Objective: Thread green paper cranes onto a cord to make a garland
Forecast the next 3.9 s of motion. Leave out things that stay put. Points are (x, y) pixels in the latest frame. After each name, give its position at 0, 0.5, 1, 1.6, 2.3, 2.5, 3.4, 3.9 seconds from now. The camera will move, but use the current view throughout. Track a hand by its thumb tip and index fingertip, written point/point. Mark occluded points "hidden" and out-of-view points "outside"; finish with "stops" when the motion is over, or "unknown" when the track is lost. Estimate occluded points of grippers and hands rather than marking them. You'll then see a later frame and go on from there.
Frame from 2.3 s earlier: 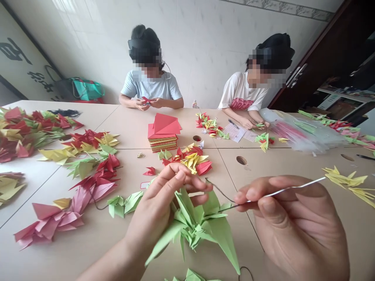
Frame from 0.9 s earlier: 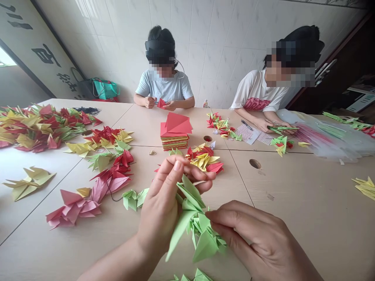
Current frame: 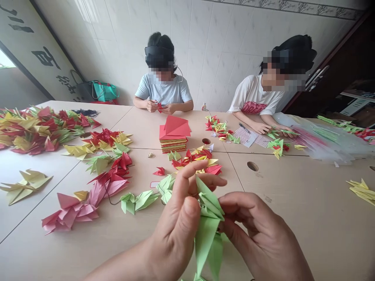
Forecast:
green paper crane garland on black cord: (208, 225) (215, 222) (213, 222) (214, 218) (212, 218) (214, 218) (211, 217) (208, 217)
left hand: (194, 192)/(209, 167) (213, 195)/(201, 177) (214, 192)/(209, 207) (208, 193)/(214, 204) (206, 182)/(206, 196) (206, 180)/(208, 194) (190, 170)/(193, 181) (178, 161)/(179, 169)
right hand: (218, 215)/(217, 209) (232, 213)/(234, 199) (227, 209)/(223, 198) (223, 207)/(220, 202) (222, 202)/(215, 195) (221, 200)/(215, 197) (223, 200)/(219, 199) (226, 197)/(220, 196)

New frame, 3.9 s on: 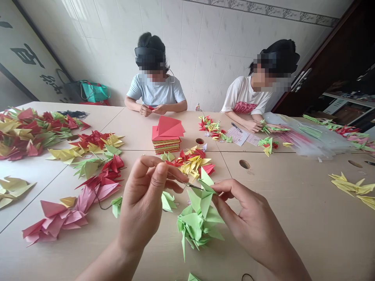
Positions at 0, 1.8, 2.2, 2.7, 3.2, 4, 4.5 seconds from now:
green paper crane garland on black cord: (198, 216) (213, 219) (233, 225) (232, 257) (210, 223) (225, 258) (225, 218)
right hand: (215, 196)/(209, 195) (238, 190)/(232, 194) (274, 198)/(271, 198) unknown

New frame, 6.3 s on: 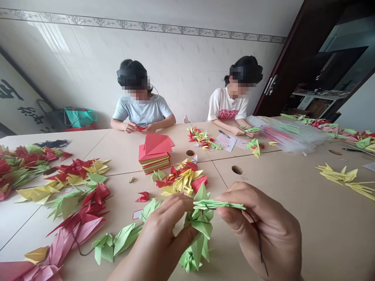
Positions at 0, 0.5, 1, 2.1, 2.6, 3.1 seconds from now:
green paper crane garland on black cord: (201, 222) (199, 226) (197, 225) (195, 221) stops
left hand: (192, 222)/(200, 220) (192, 220)/(195, 215) (188, 220)/(194, 214) (191, 218)/(194, 213) stops
right hand: (217, 205)/(218, 209) (212, 229)/(213, 219) (222, 229)/(209, 222) (218, 211)/(219, 207) (215, 219)/(213, 212) (218, 210)/(224, 220)

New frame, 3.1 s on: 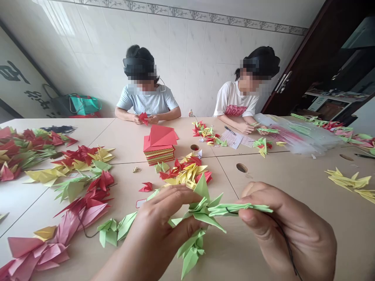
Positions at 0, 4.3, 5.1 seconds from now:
left hand: (198, 214)/(201, 206) (196, 254)/(193, 263) (187, 227)/(212, 220)
right hand: (233, 206)/(241, 218) (213, 206)/(223, 220) (211, 206)/(220, 222)

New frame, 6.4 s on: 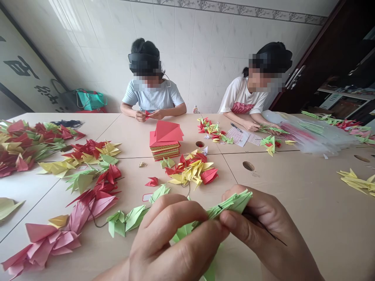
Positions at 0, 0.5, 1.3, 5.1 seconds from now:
left hand: (205, 223)/(220, 225) (203, 232)/(223, 222) (211, 228)/(223, 225) (201, 228)/(214, 234)
right hand: (218, 211)/(231, 229) (216, 212)/(232, 229) (217, 214)/(233, 231) (219, 210)/(223, 215)

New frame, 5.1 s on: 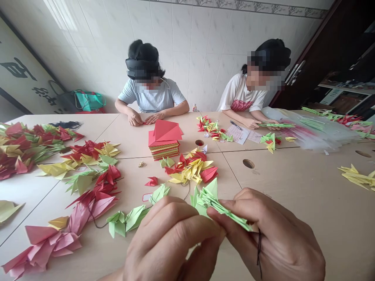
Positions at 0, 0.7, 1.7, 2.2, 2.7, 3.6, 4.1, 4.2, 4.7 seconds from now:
green paper crane garland on black cord: (216, 207) (208, 207) (212, 220) (211, 220) (206, 216) (225, 206) (231, 206) (230, 206) (230, 220)
left hand: (200, 228)/(214, 234) (203, 206)/(211, 192) (206, 210)/(215, 214) (204, 208)/(209, 214) (203, 204)/(203, 216) (222, 227)/(216, 184) (205, 205)/(202, 195) (204, 202)/(198, 195) (218, 215)/(216, 216)
right hand: (218, 209)/(223, 214) (218, 212)/(225, 221) (298, 184)/(303, 203) (300, 181)/(303, 202) outside (244, 191)/(237, 190) (253, 191)/(248, 180) (255, 191)/(248, 178) (254, 198)/(241, 198)

